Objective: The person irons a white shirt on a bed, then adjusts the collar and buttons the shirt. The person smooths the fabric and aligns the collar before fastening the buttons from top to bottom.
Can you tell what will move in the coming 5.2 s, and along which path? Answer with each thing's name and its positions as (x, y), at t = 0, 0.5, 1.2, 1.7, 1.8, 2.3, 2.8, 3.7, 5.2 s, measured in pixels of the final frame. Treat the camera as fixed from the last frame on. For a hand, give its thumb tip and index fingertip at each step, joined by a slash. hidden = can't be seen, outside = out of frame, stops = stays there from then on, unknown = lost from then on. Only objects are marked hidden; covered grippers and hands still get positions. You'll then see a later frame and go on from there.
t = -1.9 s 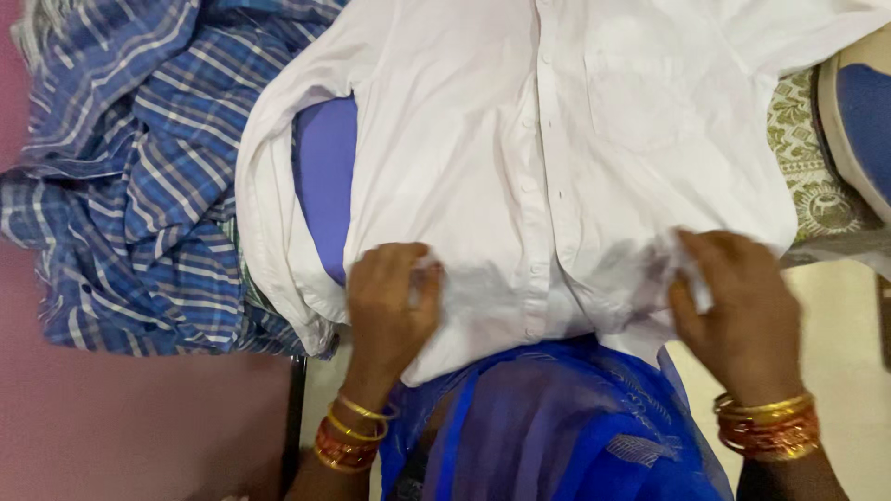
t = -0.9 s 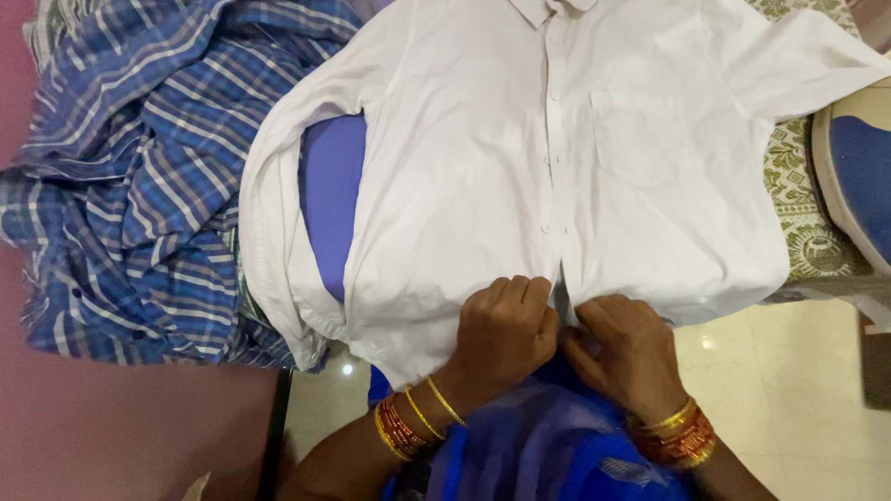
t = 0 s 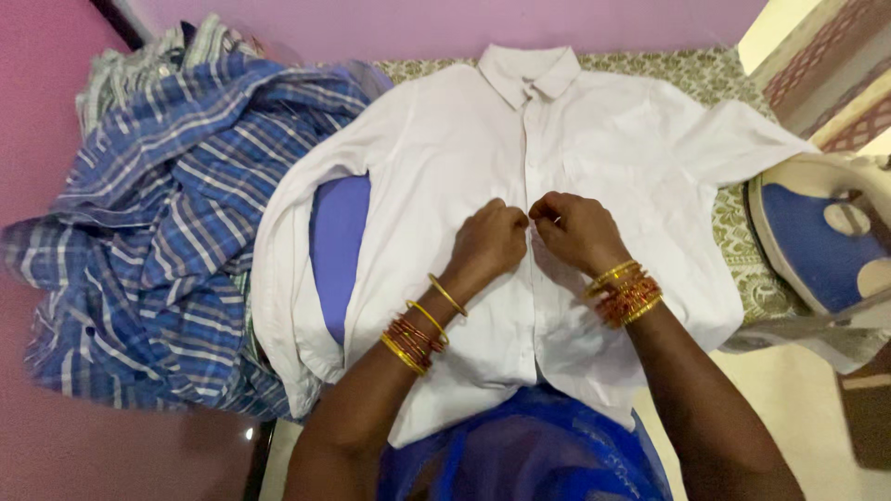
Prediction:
left hand: (520, 228)/(521, 227) (556, 250)/(530, 247) (523, 222)/(522, 217) (530, 216)/(521, 222) (529, 215)/(521, 220) (541, 224)/(544, 220) (535, 245)/(546, 231) (531, 216)/(519, 224) (539, 205)/(530, 225)
right hand: (542, 225)/(539, 219) (557, 208)/(548, 207) (544, 209)/(546, 214) (548, 205)/(549, 212) (551, 204)/(550, 212) (550, 201)/(551, 215) (550, 212)/(555, 214) (553, 203)/(549, 212) (547, 208)/(546, 211)

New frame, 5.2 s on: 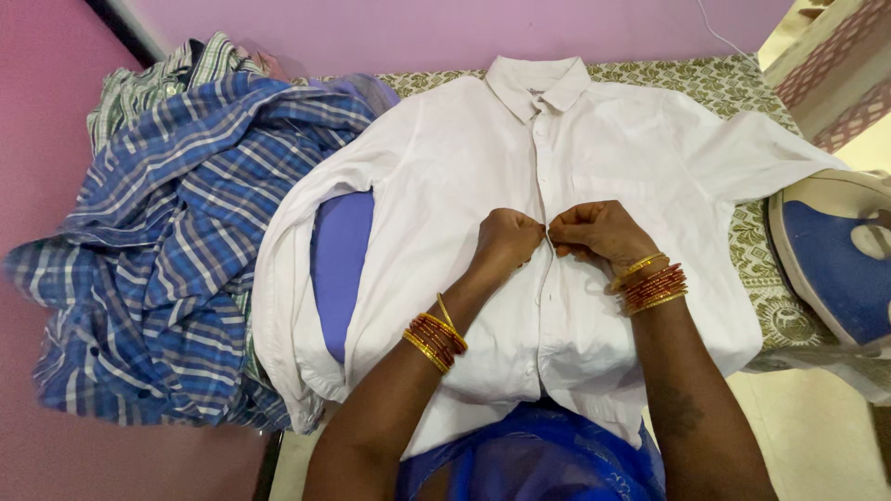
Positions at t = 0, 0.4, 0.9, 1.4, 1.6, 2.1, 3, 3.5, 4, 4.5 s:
left hand: (544, 225)/(535, 246) (544, 224)/(540, 242) (538, 226)/(538, 235) (538, 225)/(531, 240) (538, 221)/(535, 229) (536, 222)/(536, 230) (529, 226)/(528, 229) (538, 222)/(540, 230) (544, 224)/(541, 233) (534, 333)/(536, 320)

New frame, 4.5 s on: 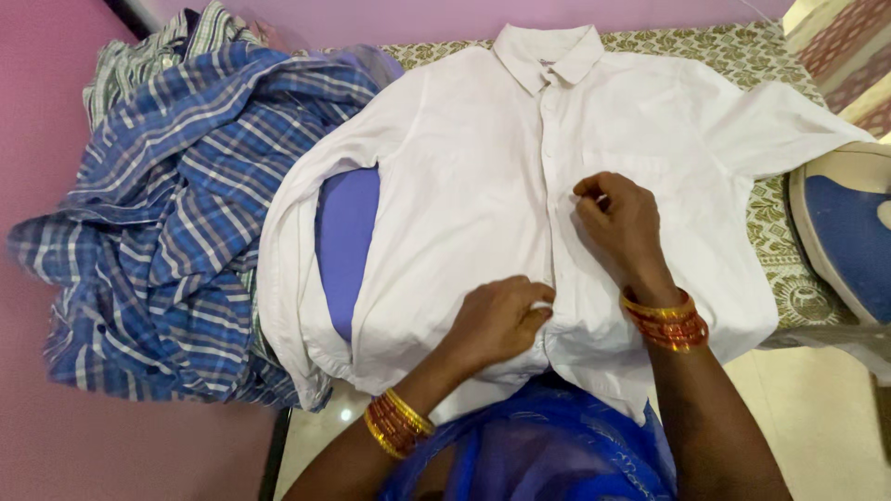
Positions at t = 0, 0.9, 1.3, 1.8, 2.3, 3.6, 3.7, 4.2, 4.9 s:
left hand: (546, 309)/(549, 296) (559, 289)/(552, 283) (556, 281)/(544, 284) (556, 273)/(554, 280) (554, 272)/(552, 278) (555, 265)/(557, 272) (556, 265)/(557, 275) (557, 266)/(555, 279) (429, 264)/(395, 236)
right hand: (580, 201)/(578, 194) (594, 284)/(591, 287) (582, 280)/(580, 284) (579, 282)/(573, 282) (584, 271)/(573, 278) (572, 272)/(570, 274) (574, 271)/(570, 274) (564, 283)/(576, 282) (694, 273)/(726, 250)

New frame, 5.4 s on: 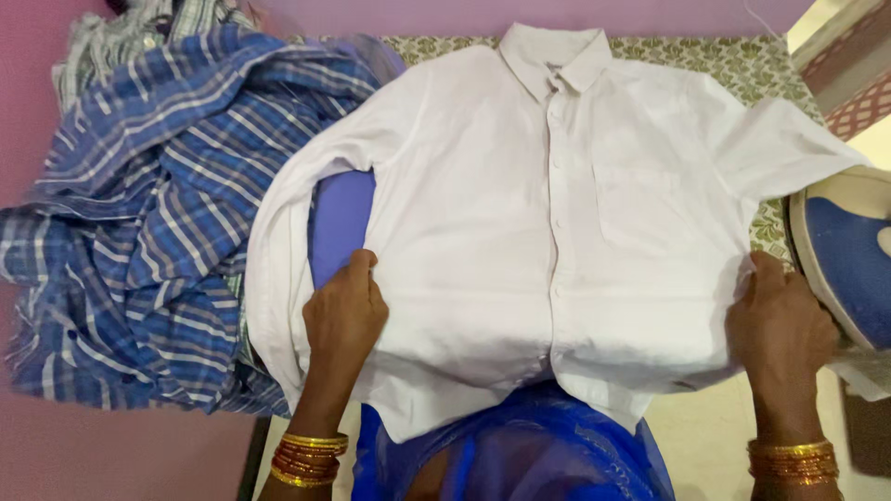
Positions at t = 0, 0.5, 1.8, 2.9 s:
white button-up shirt: (554, 225) (546, 211) (544, 253) (543, 260)
left hand: (366, 273)/(366, 256) (486, 151)/(472, 109) (522, 45)/(527, 41) (542, 58)/(539, 58)
right hand: (741, 281)/(757, 267) (559, 165)/(583, 123) (543, 99)/(544, 88) (560, 57)/(567, 94)

